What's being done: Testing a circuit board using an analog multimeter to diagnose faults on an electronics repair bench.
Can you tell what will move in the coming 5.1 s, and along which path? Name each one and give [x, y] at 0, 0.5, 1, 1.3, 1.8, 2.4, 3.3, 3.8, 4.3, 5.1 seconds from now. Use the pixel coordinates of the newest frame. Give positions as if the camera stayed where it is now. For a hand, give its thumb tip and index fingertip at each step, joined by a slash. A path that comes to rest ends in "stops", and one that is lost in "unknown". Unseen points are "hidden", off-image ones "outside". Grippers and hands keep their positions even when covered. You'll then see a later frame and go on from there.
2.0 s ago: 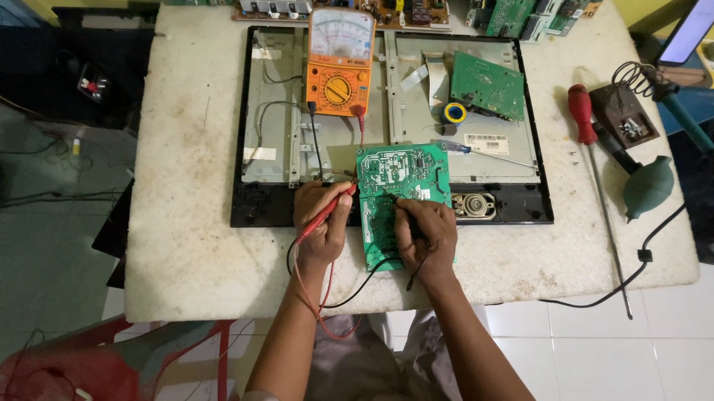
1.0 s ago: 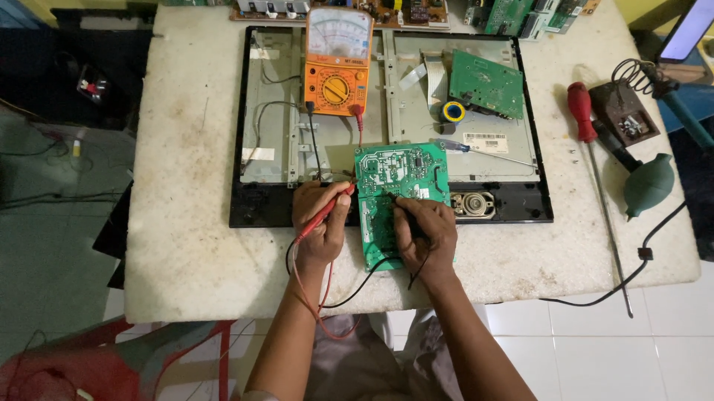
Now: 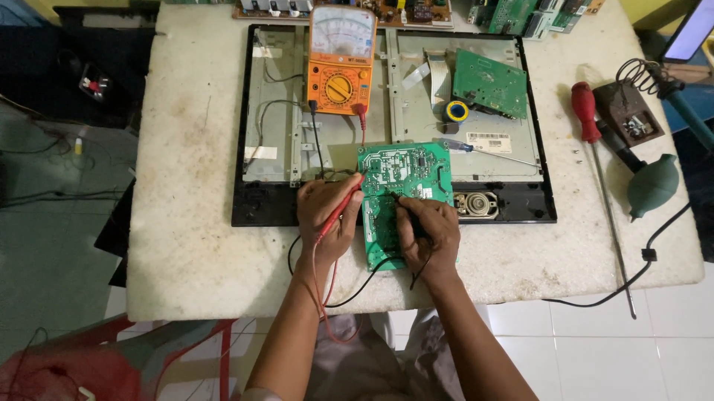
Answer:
red multimeter probe: [337, 211] [337, 210] [340, 208] [337, 210] [337, 209] [344, 196] [345, 198] [346, 199] [339, 204] [339, 207]

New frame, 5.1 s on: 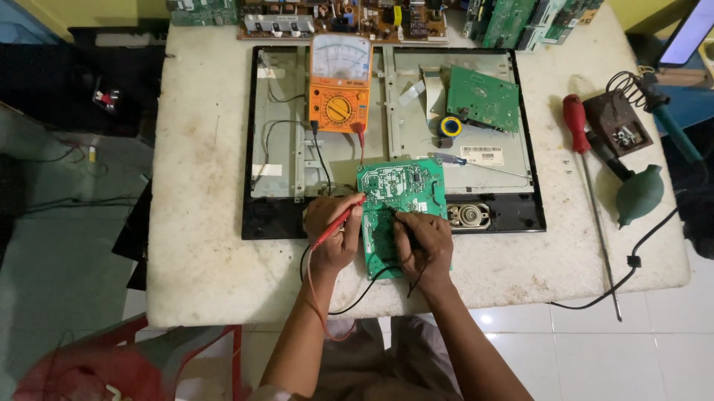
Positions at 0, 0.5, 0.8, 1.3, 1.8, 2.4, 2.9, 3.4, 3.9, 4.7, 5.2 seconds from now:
red multimeter probe: [337, 223] [339, 222] [342, 220] [342, 222] [342, 222] [350, 218] stops
left hand: [359, 208]/[364, 197] [361, 209]/[366, 196] [363, 208]/[369, 194] [365, 209]/[369, 195] [363, 209]/[368, 195] [369, 202]/[370, 188] stops

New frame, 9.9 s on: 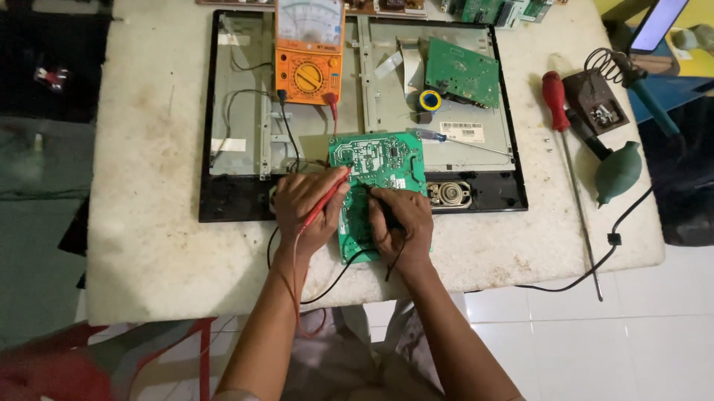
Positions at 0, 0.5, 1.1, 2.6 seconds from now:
red multimeter probe: [321, 203] [322, 203] [326, 197] [310, 160]
left hand: [348, 185]/[348, 169] [347, 185]/[348, 169] [346, 180]/[346, 163] [338, 147]/[343, 145]

